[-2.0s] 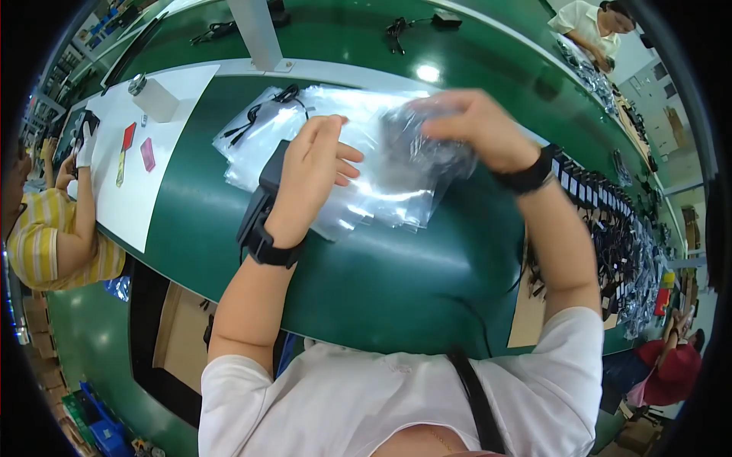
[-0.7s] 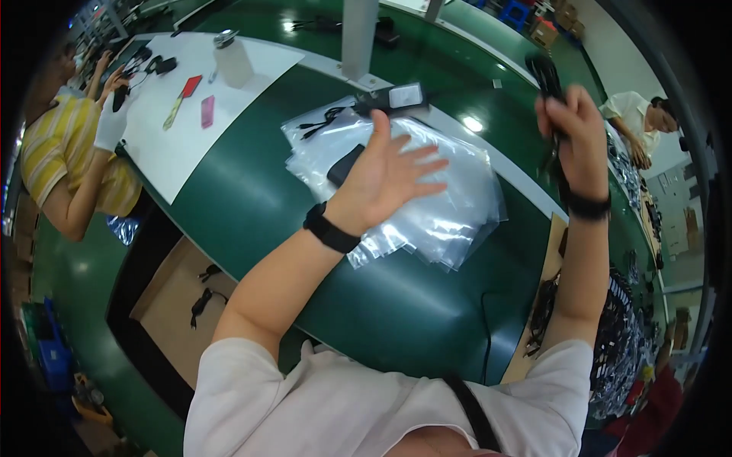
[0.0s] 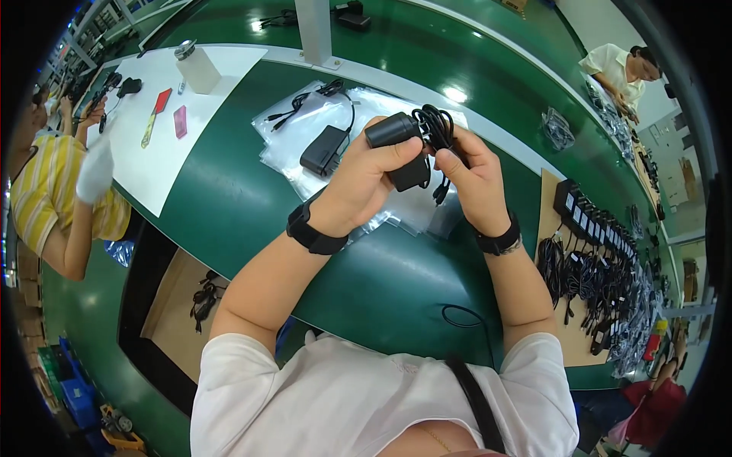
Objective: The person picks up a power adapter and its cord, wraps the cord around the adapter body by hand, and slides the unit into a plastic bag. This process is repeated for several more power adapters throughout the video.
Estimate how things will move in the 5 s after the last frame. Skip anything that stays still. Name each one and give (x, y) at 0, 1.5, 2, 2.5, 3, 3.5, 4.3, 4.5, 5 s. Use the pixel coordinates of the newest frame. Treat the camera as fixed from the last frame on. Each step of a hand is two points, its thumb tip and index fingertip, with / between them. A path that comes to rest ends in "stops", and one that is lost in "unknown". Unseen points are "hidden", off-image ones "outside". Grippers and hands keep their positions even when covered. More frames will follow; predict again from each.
black power adapter with cord: (403, 143) (402, 161) (399, 163) (396, 163) (397, 159) (365, 136) (404, 141) (441, 122) (551, 112)
left hand: (418, 142)/(409, 129) (426, 175)/(430, 133) (421, 182)/(429, 136) (420, 184)/(430, 136) (421, 182)/(430, 149) (403, 153)/(403, 110) (432, 158)/(437, 144) (433, 184)/(426, 147) (366, 197)/(368, 189)
right hand: (440, 155)/(434, 127) (458, 155)/(458, 157) (440, 166)/(435, 135) (446, 154)/(441, 132) (435, 172)/(439, 137) (429, 159)/(403, 173) (428, 174)/(422, 141) (456, 149)/(463, 128) (569, 120)/(551, 111)

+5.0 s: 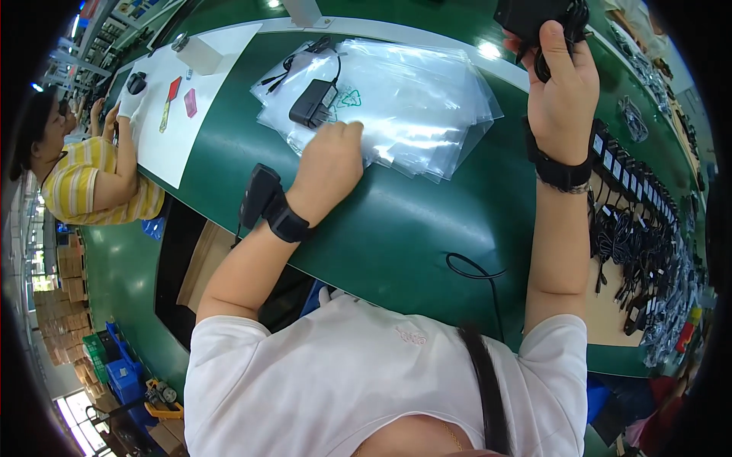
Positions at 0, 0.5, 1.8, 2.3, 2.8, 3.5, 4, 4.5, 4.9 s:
black power adapter with cord: (538, 21) (536, 10) (404, 106) (414, 120) (401, 20) (363, 68) (306, 55) (303, 54) (377, 73)
clear plastic bag: (366, 120) (344, 146) (372, 138) (382, 112) (403, 23) (393, 78) (339, 47) (354, 29) (419, 52)
left hand: (356, 141)/(357, 133) (329, 123)/(325, 124) (382, 82)/(381, 85) (423, 121)/(419, 107) (486, 147)/(501, 112) (395, 86)/(406, 71) (356, 71)/(349, 53) (350, 72)/(349, 51) (399, 96)/(377, 55)
right hand: (554, 19)/(533, 15) (553, 28)/(541, 16) (423, 125)/(440, 91) (418, 135)/(420, 118) (425, 44)/(432, 32) (404, 87)/(411, 51) (461, 51)/(467, 23) (470, 59)/(467, 27) (434, 70)/(425, 65)

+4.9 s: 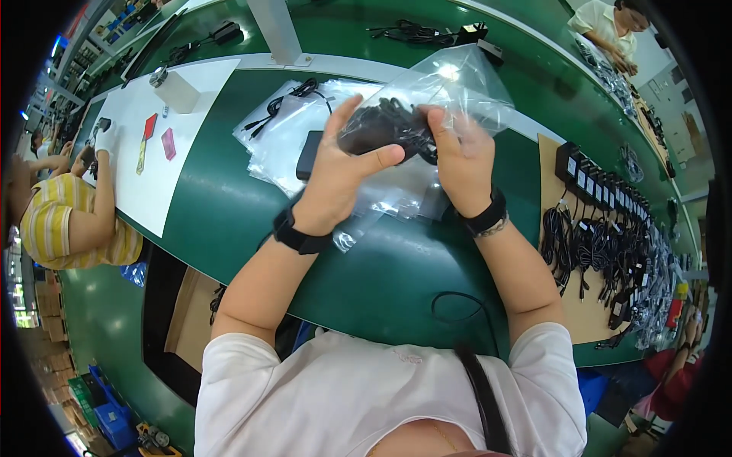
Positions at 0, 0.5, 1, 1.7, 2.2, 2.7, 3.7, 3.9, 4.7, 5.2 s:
black power adapter with cord: (383, 130) (387, 161) (380, 167) (522, 120) (572, 108) stops
clear plastic bag: (423, 109) (388, 130) (385, 155) (523, 117) (572, 108) stops
black power adapter with cord: (470, 33) (470, 33) (470, 33) (470, 33) (485, 34) (511, 13) (384, 153) (359, 84) (334, 134) (353, 145)
left hand: (399, 148)/(371, 103) (374, 134)/(375, 141) (351, 119)/(335, 144) (332, 118)/(318, 113) (329, 121)/(320, 119) (349, 128)/(341, 125) (301, 106)/(366, 102) (333, 117)/(388, 116) (364, 146)/(327, 95) (384, 170)/(348, 110)
right hand: (429, 120)/(419, 113) (412, 123)/(388, 128) (411, 140)/(392, 119) (568, 94)/(570, 92) (485, 48)/(496, 53) (560, 5)/(559, 5) (422, 110)/(420, 89) (451, 78)/(448, 54) (405, 152)/(401, 109) (388, 165)/(385, 114)

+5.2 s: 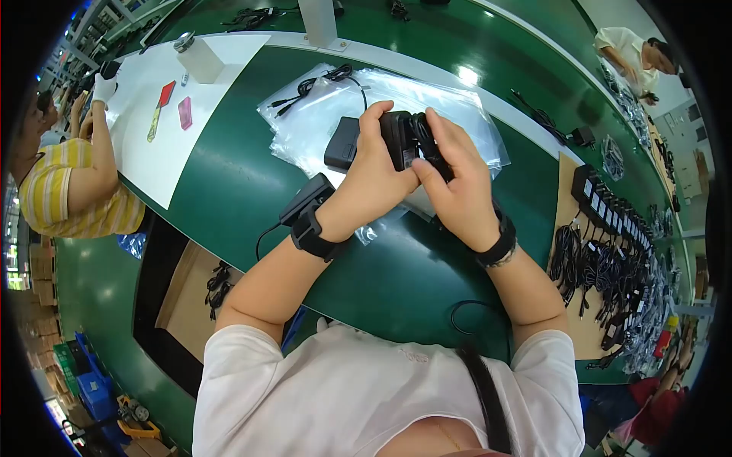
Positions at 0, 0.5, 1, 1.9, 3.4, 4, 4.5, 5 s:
black power adapter with cord: (403, 137) (387, 133) (392, 142) (574, 110) (479, 161) (474, 189) (520, 140) (559, 138)
clear plastic bag: hidden hidden hidden (393, 161) (424, 173) (450, 178) (446, 100) (492, 92)
left hand: (417, 167)/(390, 102) (419, 129)/(379, 99) (429, 152)/(379, 109) (392, 208)/(383, 195) (431, 143)/(424, 145) (445, 157)/(449, 154) (498, 182)/(511, 176) (535, 234)/(552, 223)
right hand: (426, 162)/(431, 112) (413, 179)/(421, 113) (433, 141)/(410, 149) (580, 103)/(573, 95) (473, 172)/(490, 143) (452, 181)/(458, 172) (509, 123)/(487, 112) (486, 111)/(488, 81)

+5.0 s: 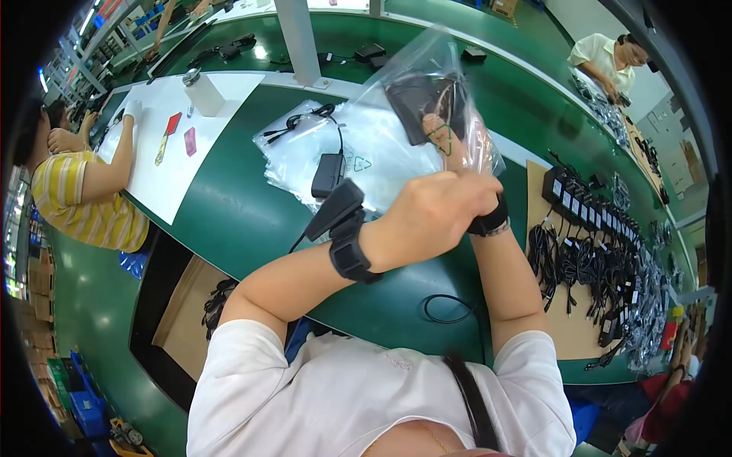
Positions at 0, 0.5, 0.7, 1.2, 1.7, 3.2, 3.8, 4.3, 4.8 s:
black power adapter with cord: (426, 105) (409, 133) (393, 133) (397, 134) (391, 140) (350, 129) (354, 128) (360, 133) (370, 142)
clear plastic bag: (426, 103) (420, 141) (409, 150) (421, 146) (404, 140) (377, 123) (388, 97) (403, 107) (408, 120)
left hand: (479, 214)/(490, 198) (379, 110)/(387, 105) (386, 136)/(393, 131) (396, 135)/(403, 123) (380, 147)/(389, 133) (364, 132)/(363, 109) (360, 130)/(359, 104) (376, 143)/(367, 107) (386, 149)/(387, 118)
right hand: (425, 120)/(430, 97) (406, 140)/(410, 116) (402, 144)/(412, 117) (418, 149)/(419, 127) (407, 136)/(406, 118) (449, 123)/(463, 92) (441, 128)/(424, 110) (429, 131)/(426, 112) (413, 144)/(419, 119)

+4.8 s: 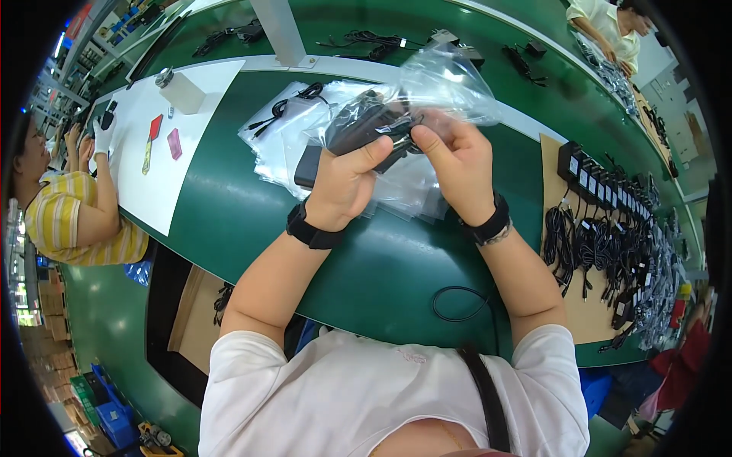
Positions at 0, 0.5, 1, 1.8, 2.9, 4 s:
black power adapter with cord: (368, 131) (354, 129) (372, 129) (401, 170) (369, 154) hidden
clear plastic bag: (412, 103) (407, 105) (413, 107) (408, 139) (374, 142) hidden
black power adapter with cord: (444, 40) (444, 40) (444, 40) (444, 40) (444, 40) (518, 71)
left hand: (389, 141)/(386, 102) (358, 131)/(371, 96) (388, 143)/(393, 106) (394, 130)/(393, 146) (338, 108)/(321, 137) (336, 111)/(325, 107)
right hand: (420, 131)/(424, 99) (460, 113)/(470, 108) (422, 119)/(402, 110) (421, 129)/(407, 134) (407, 135)/(391, 108) (520, 75)/(529, 74)

